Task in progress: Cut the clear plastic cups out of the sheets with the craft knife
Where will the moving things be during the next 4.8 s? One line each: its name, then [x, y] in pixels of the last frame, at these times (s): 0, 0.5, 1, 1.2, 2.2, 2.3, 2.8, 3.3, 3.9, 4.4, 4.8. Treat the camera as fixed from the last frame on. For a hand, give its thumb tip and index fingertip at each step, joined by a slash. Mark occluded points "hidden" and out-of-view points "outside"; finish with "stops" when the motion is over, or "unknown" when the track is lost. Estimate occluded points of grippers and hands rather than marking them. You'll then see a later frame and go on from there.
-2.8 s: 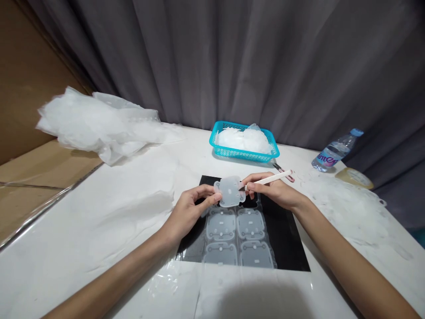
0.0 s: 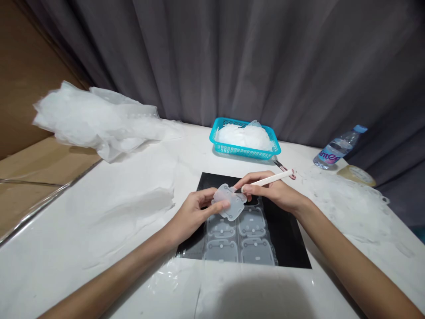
white craft knife: [268, 180] [268, 180] [267, 182] [266, 189] [265, 139] [267, 144] [268, 209] [270, 222] [271, 212] [256, 229] [253, 240]
clear plastic cup: [229, 203] [231, 204] [230, 202] [230, 207] [254, 131] hidden hidden hidden hidden hidden hidden
clear molded plastic sheet: [239, 240] [239, 240] [239, 240] [239, 240] [239, 240] [239, 240] [238, 238] [240, 241] [240, 231] [238, 244] [238, 244]
left hand: [231, 203]/[232, 203] [232, 204]/[233, 207] [230, 204]/[230, 205] [226, 205]/[230, 205] [221, 209]/[223, 198] [222, 209]/[223, 192] [226, 218]/[223, 196] [235, 240]/[236, 190] [232, 236]/[237, 202] [227, 242]/[234, 206] [227, 241]/[235, 204]
right hand: [241, 189]/[234, 190] [241, 188]/[235, 190] [243, 194]/[237, 194] [245, 206]/[236, 204] [258, 127]/[255, 127] [257, 131]/[253, 130] [239, 207]/[236, 207] [238, 217]/[238, 217] [241, 210]/[242, 210] [228, 229]/[230, 227] [228, 230]/[229, 231]

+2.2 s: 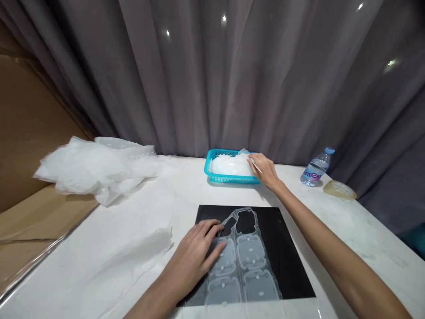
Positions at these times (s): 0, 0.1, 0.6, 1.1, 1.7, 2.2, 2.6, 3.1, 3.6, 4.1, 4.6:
white craft knife: [257, 167] [259, 171] [268, 237] [272, 251] [271, 241] [260, 260] [258, 274] [259, 282] [260, 282] [254, 285] [276, 195]
clear plastic cup: [225, 256] [225, 256] [225, 256] [225, 256] [225, 256] [225, 256] [225, 256] [225, 256] [225, 256] [225, 256] [239, 204]
clear molded plastic sheet: [240, 272] [240, 272] [243, 273] [246, 276] [244, 265] [244, 281] [244, 281] [244, 281] [244, 281] [244, 281] [240, 273]
left hand: [224, 243]/[226, 230] [225, 243]/[224, 224] [230, 253]/[225, 228] [241, 276]/[237, 221] [237, 272]/[238, 233] [234, 280]/[236, 237] [233, 278]/[237, 236] [229, 275]/[235, 233] [229, 276]/[234, 229] [229, 266]/[230, 221] [224, 267]/[226, 219]
right hand: [249, 158]/[247, 157] [249, 161]/[245, 160] [241, 239]/[238, 239] [241, 250]/[241, 249] [243, 241]/[244, 242] [233, 265]/[235, 262] [233, 266]/[234, 267] [234, 263]/[233, 267] [235, 266]/[235, 267] [231, 264]/[227, 261] [254, 189]/[252, 193]

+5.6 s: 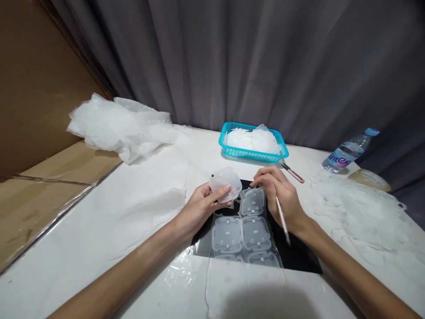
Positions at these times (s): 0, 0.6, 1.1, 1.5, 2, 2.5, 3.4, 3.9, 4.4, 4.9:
white craft knife: [281, 215] [249, 215] [243, 223] [246, 220] [250, 212] [252, 204] [257, 193] [259, 234] [259, 226] [258, 234]
clear plastic cup: [225, 184] [225, 186] [224, 189] [226, 190] [226, 189] [227, 193] [227, 199] [231, 197] [238, 197] [241, 206]
clear molded plastic sheet: [242, 235] [241, 238] [240, 242] [242, 241] [243, 238] [243, 236] [243, 226] [244, 232] stops
left hand: [232, 185]/[235, 187] [233, 188]/[231, 190] [233, 190]/[232, 189] [233, 192]/[230, 191] [233, 191]/[229, 192] [235, 195]/[228, 193] [233, 194]/[228, 194] [234, 203]/[231, 200] [233, 202]/[231, 202] [230, 205]/[235, 208]
right hand: [263, 182]/[251, 191] [233, 203]/[235, 210] [228, 207]/[229, 209] [238, 206]/[241, 216] [244, 203]/[250, 210] [240, 202]/[238, 205] [251, 189]/[245, 179] [247, 203]/[240, 202] [248, 201]/[245, 200] [244, 209]/[241, 204]

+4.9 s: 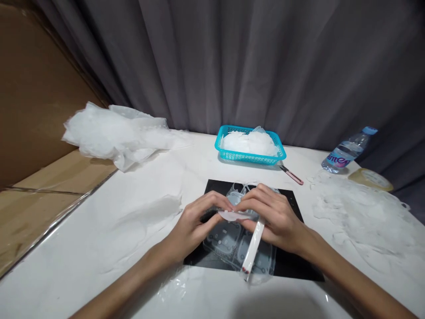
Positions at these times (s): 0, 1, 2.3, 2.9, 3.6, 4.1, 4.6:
white craft knife: [254, 244] [250, 249] [254, 239] [269, 264] [261, 255] [255, 244] [254, 237]
left hand: [226, 212]/[230, 215] [232, 218]/[237, 214] [227, 216]/[232, 207] [230, 226]/[231, 222] [224, 220]/[231, 218] [228, 214]/[230, 204] [226, 208]/[226, 211]

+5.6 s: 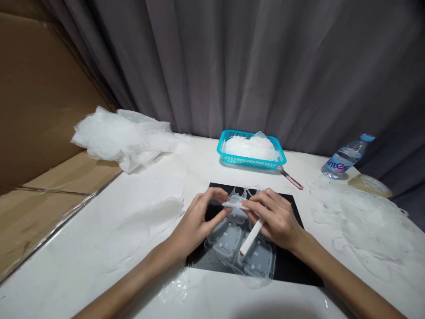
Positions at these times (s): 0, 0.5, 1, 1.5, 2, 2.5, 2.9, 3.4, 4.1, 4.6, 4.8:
white craft knife: [252, 235] [251, 144] [270, 198] [252, 201] [268, 215] [272, 252] [276, 263] [278, 265] [276, 228] [275, 220] [274, 217]
clear plastic cup: [236, 205] [252, 130] hidden hidden hidden hidden hidden hidden hidden hidden hidden
clear plastic cup: hidden [264, 200] [264, 200] [249, 201] [253, 203] [255, 206] [258, 208] [260, 211] stops
clear molded plastic sheet: [241, 242] [242, 231] [243, 233] [241, 240] [241, 245] [242, 247] [244, 251] stops
left hand: [228, 211]/[227, 201] [232, 226]/[232, 214] [244, 247]/[249, 221] [248, 282]/[240, 236] [242, 206]/[235, 195] [241, 198]/[233, 199] [228, 186]/[232, 185] [241, 197]/[242, 199] [253, 199]/[243, 195] [256, 192]/[245, 182] [258, 188]/[250, 172]
right hand: [246, 208]/[240, 205] [255, 133]/[252, 135] [267, 187]/[269, 187] [251, 193]/[252, 194] [264, 206]/[264, 202] [263, 246]/[270, 243] [269, 254]/[277, 253] [273, 260]/[278, 257] [268, 221]/[278, 226] [267, 208]/[270, 198] [267, 207]/[268, 199]

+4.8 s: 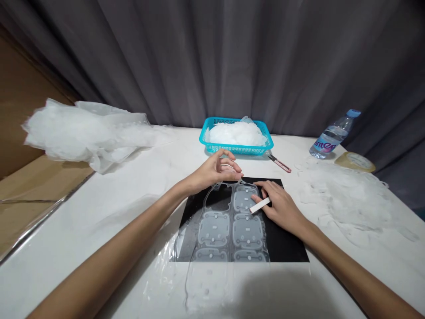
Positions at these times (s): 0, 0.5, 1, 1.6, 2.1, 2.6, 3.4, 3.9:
white craft knife: [260, 205] [296, 198] [282, 212] [279, 219] [279, 230] [278, 236] [291, 160] [283, 168]
clear plastic cup: [245, 199] [245, 199] [245, 199] [245, 199] [245, 199] [245, 199] [247, 181] [243, 197]
left hand: [240, 177]/[232, 161] [251, 224]/[254, 201] [249, 222]/[252, 204] [250, 223]/[250, 207] [252, 226]/[250, 205] [247, 215]/[246, 193] [244, 210]/[236, 179] [242, 204]/[240, 204]
right hand: [254, 195]/[254, 187] [281, 183]/[268, 187] [255, 213]/[254, 214] [253, 218]/[255, 221] [255, 217]/[256, 223] [253, 216]/[244, 211] [259, 168]/[256, 172] [257, 184]/[253, 185]

